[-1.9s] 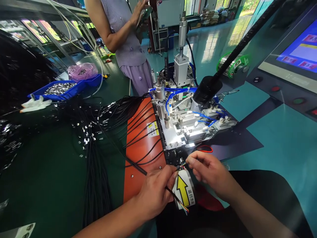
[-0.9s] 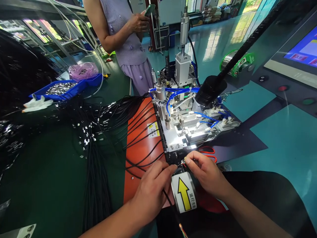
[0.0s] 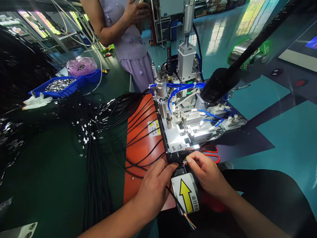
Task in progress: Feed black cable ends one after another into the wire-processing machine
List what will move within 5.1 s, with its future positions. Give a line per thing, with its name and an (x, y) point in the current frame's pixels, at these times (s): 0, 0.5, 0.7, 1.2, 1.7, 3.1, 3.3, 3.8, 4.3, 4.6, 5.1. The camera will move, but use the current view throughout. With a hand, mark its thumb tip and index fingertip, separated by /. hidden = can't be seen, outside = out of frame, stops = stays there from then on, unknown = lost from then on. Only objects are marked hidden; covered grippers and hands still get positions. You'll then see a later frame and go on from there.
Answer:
black cable with stripped end: (171, 193) (174, 193) (174, 193) (174, 193) (174, 195) (175, 199) (174, 207) (140, 178) (140, 176) (140, 179) (139, 181)
left hand: (170, 173)/(178, 166) (172, 172)/(180, 166) (172, 173)/(180, 167) (173, 174)/(179, 167) (172, 174)/(180, 168) (170, 175)/(177, 168) (168, 185)/(176, 168) (171, 193)/(182, 170) (181, 192)/(190, 187) (179, 187)/(187, 181) (177, 180)/(182, 180)
right hand: (188, 156)/(189, 166) (187, 157)/(189, 166) (190, 158)/(190, 163) (190, 165)/(188, 169) (191, 163)/(191, 170) (190, 160)/(189, 166) (191, 159)/(190, 165) (182, 210)/(178, 215) (192, 188)/(191, 186) (187, 182)/(187, 182) (198, 183)/(195, 171)

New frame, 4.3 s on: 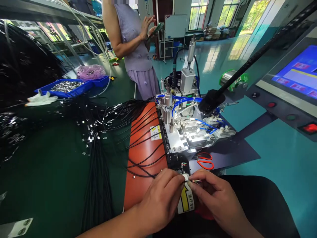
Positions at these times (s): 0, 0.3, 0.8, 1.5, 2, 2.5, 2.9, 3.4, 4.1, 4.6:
left hand: (180, 188)/(188, 183) (178, 184)/(185, 178) (176, 178)/(181, 179) (175, 177)/(177, 183) (175, 181)/(178, 183) (175, 181)/(179, 187) (176, 181)/(178, 186) (172, 176)/(177, 174) (171, 171)/(175, 172) (170, 171)/(175, 171)
right hand: (189, 184)/(189, 184) (185, 180)/(185, 180) (194, 181)/(192, 170) (192, 177)/(188, 174) (188, 177)/(185, 177) (191, 166)/(190, 173) (189, 167)/(191, 176) (188, 163)/(190, 173) (186, 160)/(187, 169) (186, 160)/(187, 169)

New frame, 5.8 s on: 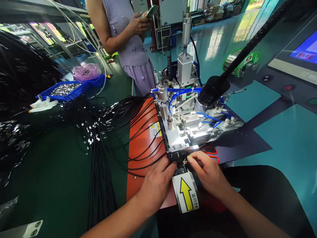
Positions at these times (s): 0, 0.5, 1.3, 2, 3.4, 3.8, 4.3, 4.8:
black cable with stripped end: (139, 176) (138, 174) (137, 172) (137, 172) (137, 172) (138, 168) hidden hidden
left hand: (171, 170)/(178, 166) (172, 172)/(178, 164) (172, 170)/(177, 167) (172, 171)/(177, 167) (171, 170)/(176, 168) (168, 177)/(175, 167) (93, 156)/(89, 163) (101, 175)/(99, 180)
right hand: (191, 158)/(190, 163) (190, 164)/(188, 168) (191, 161)/(188, 161) (190, 159)/(189, 165) (188, 157)/(190, 166) (189, 183)/(188, 189) (179, 204)/(179, 212) (178, 206)/(177, 215)

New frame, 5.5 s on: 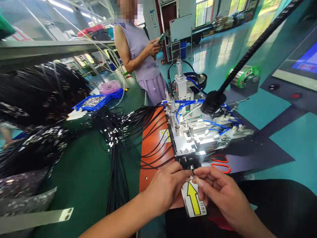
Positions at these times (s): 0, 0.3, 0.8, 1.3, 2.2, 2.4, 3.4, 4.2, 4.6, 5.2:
left hand: (188, 180)/(193, 178) (187, 175)/(190, 174) (185, 174)/(188, 173) (184, 174)/(186, 177) stops
right hand: (195, 180)/(193, 176) (206, 181)/(203, 172) (201, 181)/(198, 171) (201, 184)/(193, 169) (200, 181)/(193, 167) (198, 179)/(192, 167) (199, 180)/(192, 170) (199, 178)/(194, 168) (199, 179)/(192, 170) (199, 181)/(192, 169)

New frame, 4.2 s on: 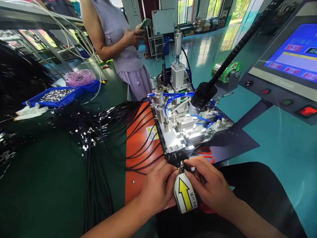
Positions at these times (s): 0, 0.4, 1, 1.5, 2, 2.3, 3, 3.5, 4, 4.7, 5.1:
right hand: (189, 174)/(184, 164) (189, 175)/(183, 166) (189, 177)/(182, 166) (189, 174)/(181, 165) (186, 171)/(184, 173) (186, 170)/(185, 173) (184, 171)/(180, 175) (189, 164)/(189, 170) (189, 165)/(187, 162) (189, 173)/(183, 169) (185, 170)/(183, 174)

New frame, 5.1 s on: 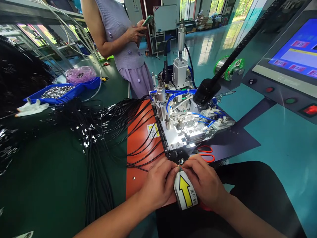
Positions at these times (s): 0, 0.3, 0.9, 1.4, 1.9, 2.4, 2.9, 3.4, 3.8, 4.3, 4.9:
left hand: (177, 169)/(179, 173) (177, 170)/(179, 175) (177, 170)/(179, 175) (177, 170)/(180, 173) (177, 170)/(180, 173) (176, 168)/(179, 172) (177, 169)/(180, 173) (173, 167)/(180, 163) stops
right hand: (186, 167)/(183, 171) (191, 159)/(191, 162) (185, 162)/(185, 170) (184, 160)/(185, 169) (183, 158)/(185, 167) (184, 160)/(185, 168) (184, 160)/(186, 170) (185, 156)/(188, 167) stops

